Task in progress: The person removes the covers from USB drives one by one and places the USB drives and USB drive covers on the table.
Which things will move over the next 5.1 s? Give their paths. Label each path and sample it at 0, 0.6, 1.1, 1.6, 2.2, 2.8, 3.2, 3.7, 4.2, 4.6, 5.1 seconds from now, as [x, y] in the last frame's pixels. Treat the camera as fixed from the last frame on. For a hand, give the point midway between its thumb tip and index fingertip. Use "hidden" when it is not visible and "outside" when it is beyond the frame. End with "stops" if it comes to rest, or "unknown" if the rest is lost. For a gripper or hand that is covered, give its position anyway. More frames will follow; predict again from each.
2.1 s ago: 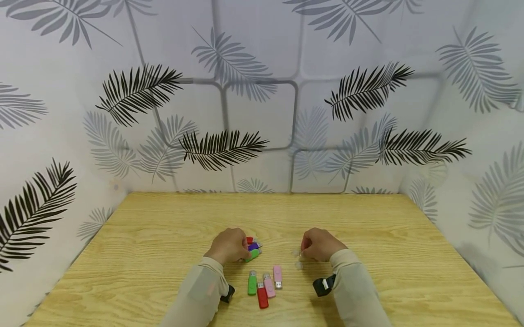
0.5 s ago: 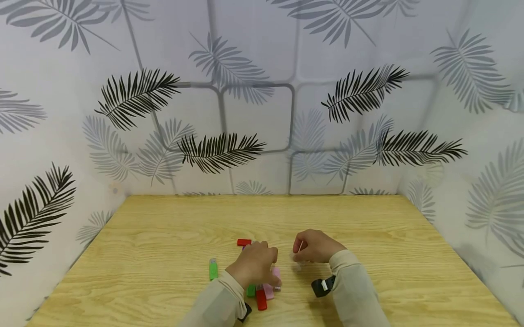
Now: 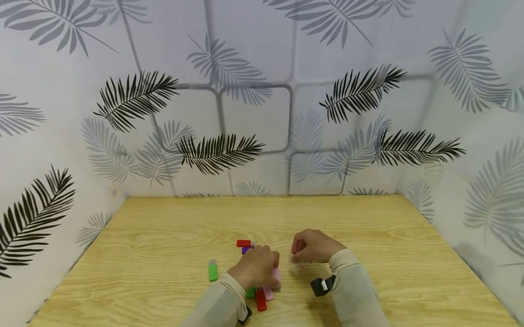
pink USB drive: [277, 276] [279, 283] [277, 252] [263, 220] [263, 216] [258, 214] [255, 214] [255, 215] [258, 218] [246, 209] [249, 208]
clear USB drive cover: [278, 289] [279, 291] [281, 259] [274, 222] [277, 217] [271, 217] [268, 217] [267, 217] [271, 220] [288, 208] [289, 208]
left hand: [278, 270] [282, 262] [277, 240] [260, 213] [270, 209] [267, 209] [264, 209] [264, 210] [266, 212] [255, 203] [253, 203]
right hand: [292, 249] [290, 248] [287, 235] [276, 215] [274, 213] [267, 212] [265, 213] [265, 213] [269, 216] [283, 205] [285, 205]

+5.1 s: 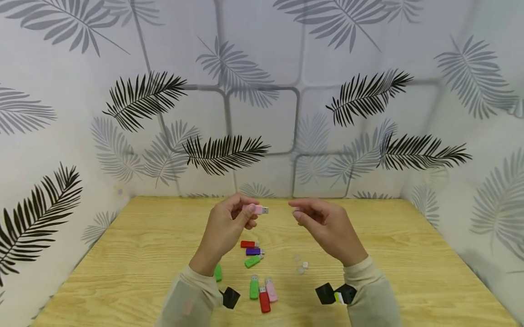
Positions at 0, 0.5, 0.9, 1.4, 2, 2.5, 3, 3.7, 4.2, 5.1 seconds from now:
pink USB drive: [255, 209] [251, 220] [249, 230] [249, 233] stops
clear USB drive cover: [296, 209] [299, 217] [294, 248] [298, 260] [304, 269] [305, 273] hidden hidden hidden hidden
left hand: [260, 204] [253, 216] [250, 222] [246, 228] [246, 229] [246, 228] [245, 228] [244, 224] [270, 270] [282, 268]
right hand: [291, 206] [294, 214] [292, 240] [297, 253] [302, 259] [303, 259] [296, 255] [269, 271] [277, 267] [296, 244]

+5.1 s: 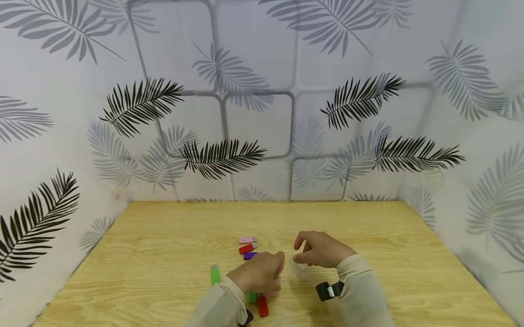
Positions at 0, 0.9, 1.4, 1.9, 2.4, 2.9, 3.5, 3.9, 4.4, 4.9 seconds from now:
pink USB drive: hidden [260, 225] [262, 227] [260, 232] [258, 237] [258, 234] [256, 235] [262, 232] [264, 233] [260, 226]
clear USB drive cover: hidden [271, 218] [278, 225] [278, 234] [277, 240] [279, 235] [306, 228] [298, 226] [297, 226] [301, 214]
left hand: [279, 271] [268, 223] [272, 224] [275, 229] [273, 235] [275, 232] [276, 228] [278, 223] [276, 229] [270, 223]
right hand: [293, 247] [280, 223] [277, 222] [274, 231] [275, 239] [276, 234] [301, 224] [295, 223] [293, 221] [297, 212]

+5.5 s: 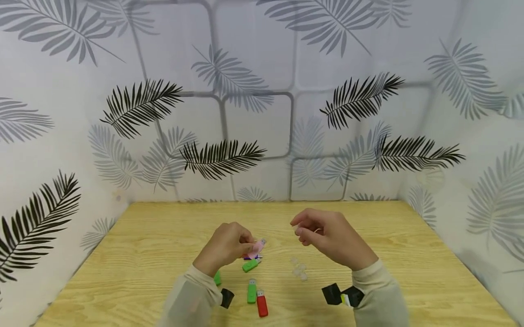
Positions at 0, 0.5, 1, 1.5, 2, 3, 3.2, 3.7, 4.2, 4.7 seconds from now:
pink USB drive: [255, 249] [242, 254] [232, 261] [232, 261] [233, 260] hidden hidden hidden hidden [230, 260]
clear USB drive cover: [296, 227] [300, 248] [309, 264] [308, 270] [310, 271] hidden hidden hidden hidden hidden
green USB drive: [251, 293] [251, 293] [251, 293] [251, 293] [251, 293] [251, 293] [251, 293] [246, 293] [246, 285] [249, 237]
clear USB drive cover: [252, 282] [252, 282] [252, 282] [252, 282] [252, 282] [252, 282] hidden hidden hidden [255, 232]
left hand: [257, 242] [242, 248] [233, 251] [232, 251] [233, 251] [242, 257] [253, 267] [253, 273] [256, 265] [256, 226]
right hand: [293, 223] [297, 242] [306, 255] [308, 261] [308, 262] [303, 246] [294, 239] [280, 243] [281, 241] [273, 233]

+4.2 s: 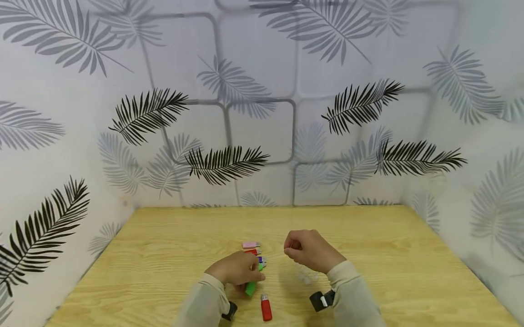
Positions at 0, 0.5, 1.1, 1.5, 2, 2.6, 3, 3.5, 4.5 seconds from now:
green USB drive: [251, 288] [253, 240] [268, 248] [266, 241] [255, 236] [250, 239] [256, 236] [262, 235] [253, 251]
clear USB drive cover: hidden [259, 235] [270, 239] [279, 242] [297, 236] [290, 234] [287, 234] [290, 227] [293, 230]
left hand: [260, 269] [260, 229] [270, 236] [278, 240] [268, 229] [260, 230] [265, 228] [268, 230] [262, 248]
right hand: [285, 245] [276, 236] [278, 244] [281, 239] [297, 234] [290, 230] [285, 228] [290, 223] [291, 226]

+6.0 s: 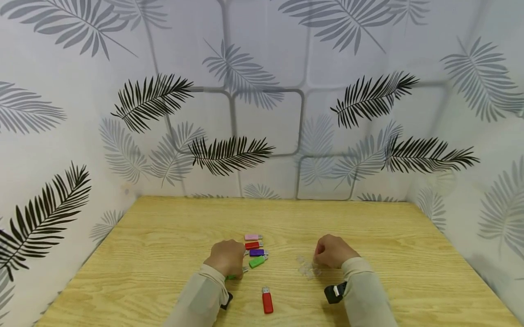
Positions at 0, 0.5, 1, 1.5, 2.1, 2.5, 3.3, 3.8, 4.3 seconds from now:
red USB drive with clear cover: [267, 302] [267, 302] [267, 302] [267, 290] [264, 272] [266, 272] [262, 231] stops
left hand: [241, 261] [248, 253] [268, 281] [267, 289] [267, 270] [269, 268] [266, 225] [263, 224] [272, 227]
right hand: [313, 252] [310, 248] [287, 245] [285, 256] [284, 256] [282, 256] [276, 225] stops

